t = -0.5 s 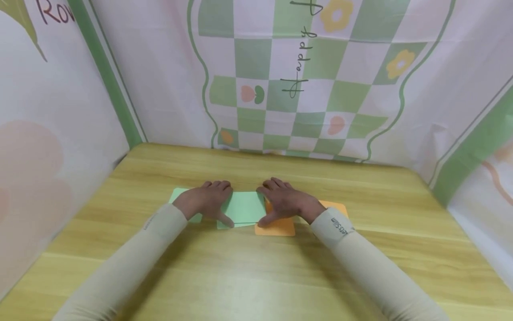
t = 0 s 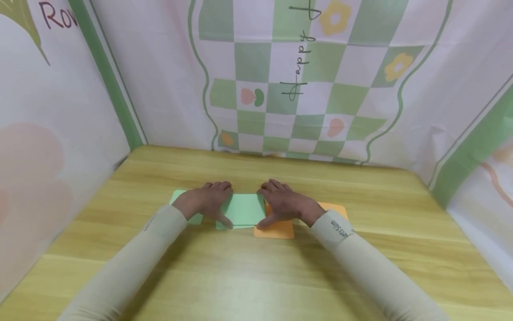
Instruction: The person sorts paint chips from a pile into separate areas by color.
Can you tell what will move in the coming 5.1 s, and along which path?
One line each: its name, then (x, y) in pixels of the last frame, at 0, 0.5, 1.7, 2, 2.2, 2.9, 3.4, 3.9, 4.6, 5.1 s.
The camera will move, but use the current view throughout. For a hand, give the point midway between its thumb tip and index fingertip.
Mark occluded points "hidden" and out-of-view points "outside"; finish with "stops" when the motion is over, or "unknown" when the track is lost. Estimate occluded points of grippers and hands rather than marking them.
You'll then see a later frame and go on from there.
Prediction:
green paint chip: (244, 210) (247, 209) (221, 208) (207, 206) (199, 206) (183, 203) (177, 206) (177, 205) (177, 206) (183, 209)
right hand: (269, 210) (271, 209) (248, 209) (237, 208) unknown

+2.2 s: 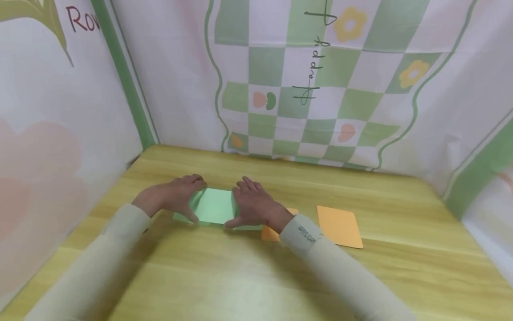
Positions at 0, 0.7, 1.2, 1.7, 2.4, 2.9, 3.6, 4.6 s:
green paint chip: (215, 206) (199, 202) (193, 205) (192, 205) (192, 205) (198, 208) stops
green paint chip: (247, 227) (247, 227) (247, 227) (247, 227) (247, 227) (247, 227) (247, 227) (245, 213)
left hand: (214, 203) (199, 202) (194, 203) (193, 204) (194, 205) (204, 205) (229, 213) (241, 214)

